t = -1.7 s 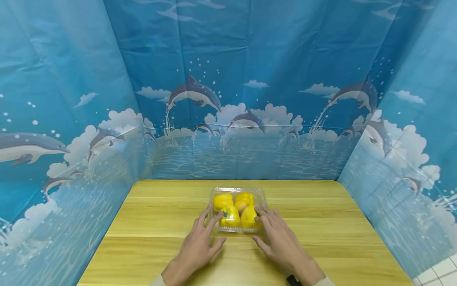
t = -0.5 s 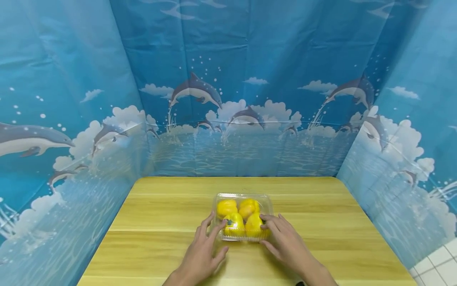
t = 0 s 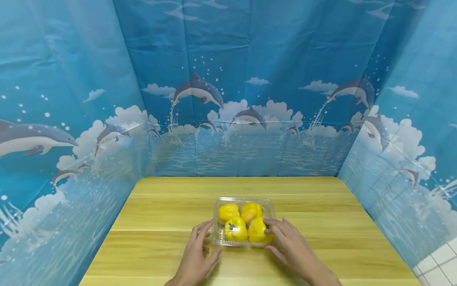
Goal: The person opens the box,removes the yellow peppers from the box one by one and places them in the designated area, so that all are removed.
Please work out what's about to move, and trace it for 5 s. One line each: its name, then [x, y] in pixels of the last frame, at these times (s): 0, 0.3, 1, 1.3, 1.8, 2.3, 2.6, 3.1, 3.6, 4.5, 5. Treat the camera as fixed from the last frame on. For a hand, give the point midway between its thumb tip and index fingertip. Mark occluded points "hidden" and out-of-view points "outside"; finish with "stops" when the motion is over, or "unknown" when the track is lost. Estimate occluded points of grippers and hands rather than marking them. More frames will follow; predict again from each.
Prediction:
left hand: [226, 235] [224, 237] [223, 239] [222, 239] [221, 244] [223, 246] [224, 246] [223, 247] [223, 247] [222, 242] [222, 237]
right hand: [272, 242] [274, 245] [249, 241] [233, 240] [222, 241] [222, 242] [222, 243] [222, 246] [223, 243] [232, 243] [233, 242]

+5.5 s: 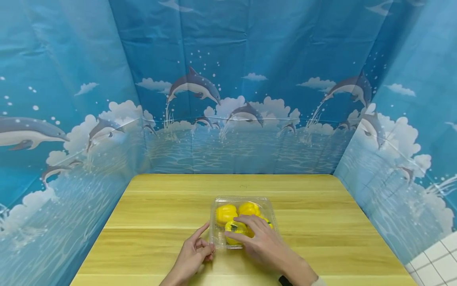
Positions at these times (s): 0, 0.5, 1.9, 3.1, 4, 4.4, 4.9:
right hand: [241, 239] [255, 237] [275, 225] [277, 198] [280, 184] [280, 181] [276, 185]

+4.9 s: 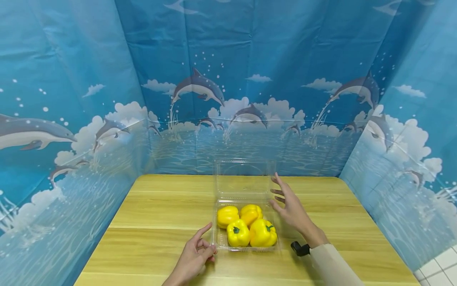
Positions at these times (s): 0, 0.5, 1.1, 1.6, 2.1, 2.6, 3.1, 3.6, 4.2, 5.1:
left hand: [221, 235] [221, 235] [221, 236] [221, 236] [221, 234] [222, 234] [228, 230] [233, 225] stops
right hand: [280, 187] [279, 192] [276, 197] [276, 200] [276, 199] [275, 201] [272, 211] [268, 224] [267, 229] [266, 229]

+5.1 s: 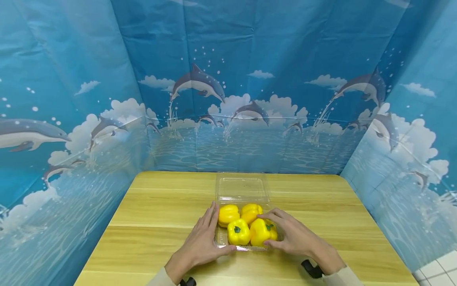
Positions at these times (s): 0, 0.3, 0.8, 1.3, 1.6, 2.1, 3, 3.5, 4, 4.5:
yellow bell pepper: [264, 232] [264, 231] [265, 230] [265, 227] [266, 223] [269, 220] [274, 215] [276, 213] [280, 211] [282, 210]
right hand: [266, 230] [267, 228] [268, 225] [268, 222] [270, 219] [272, 215] [277, 211] [280, 209] [283, 207] [285, 206]

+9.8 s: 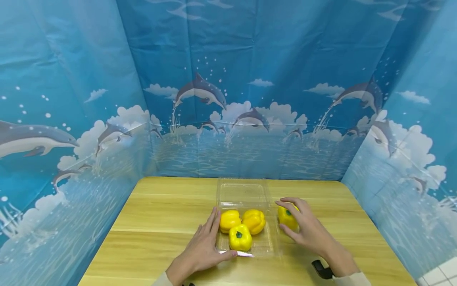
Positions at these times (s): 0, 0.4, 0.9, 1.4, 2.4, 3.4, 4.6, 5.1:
right hand: [284, 214] [275, 218] [272, 223] [264, 226] [254, 229] [246, 238] [245, 234] [249, 230]

